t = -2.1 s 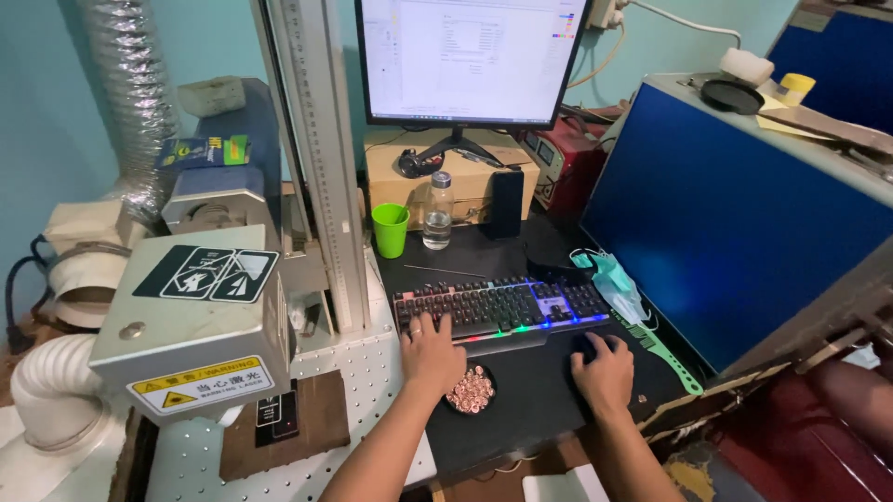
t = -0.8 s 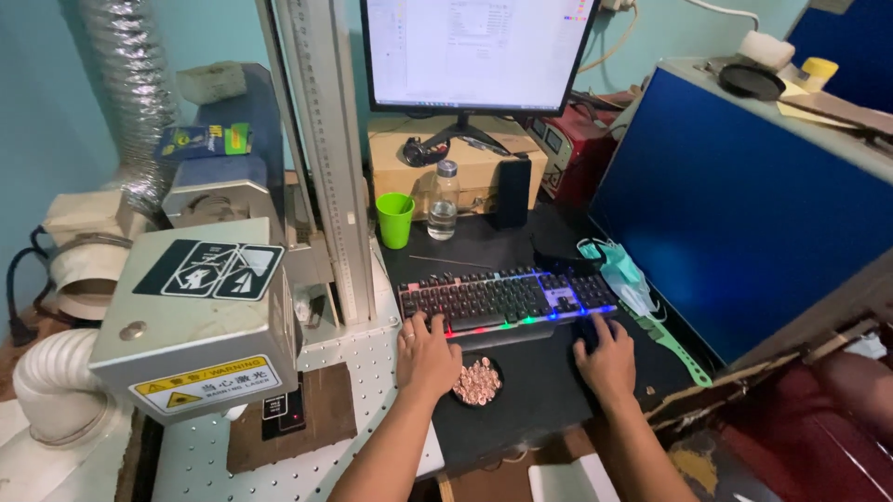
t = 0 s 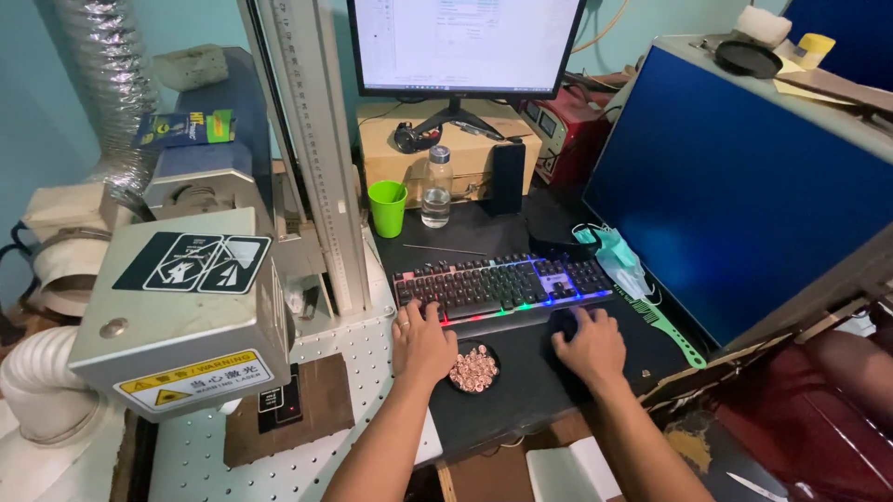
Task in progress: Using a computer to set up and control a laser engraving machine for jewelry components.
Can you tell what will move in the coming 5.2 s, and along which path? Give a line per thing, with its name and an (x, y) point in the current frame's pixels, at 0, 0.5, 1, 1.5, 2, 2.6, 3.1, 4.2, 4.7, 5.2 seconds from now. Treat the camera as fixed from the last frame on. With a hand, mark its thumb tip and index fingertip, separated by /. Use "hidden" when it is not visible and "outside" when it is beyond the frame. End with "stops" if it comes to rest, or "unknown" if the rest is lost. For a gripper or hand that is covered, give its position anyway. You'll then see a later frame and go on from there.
right hand: (560, 336)/(574, 313) (586, 303)/(568, 287) (587, 296)/(562, 289) stops

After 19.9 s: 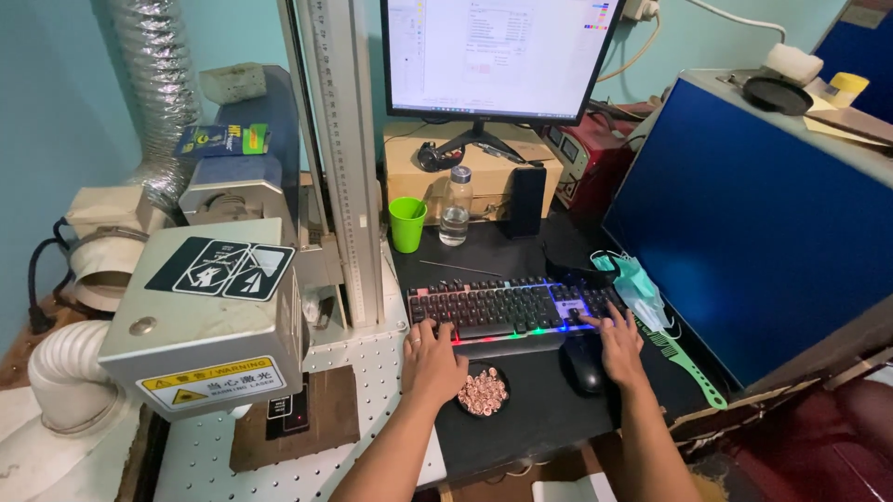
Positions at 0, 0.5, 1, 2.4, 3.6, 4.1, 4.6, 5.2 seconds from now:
left hand: (456, 357)/(449, 329) (455, 358)/(448, 329) (457, 357)/(449, 329) (463, 355)/(451, 325) (495, 356)/(466, 328) stops

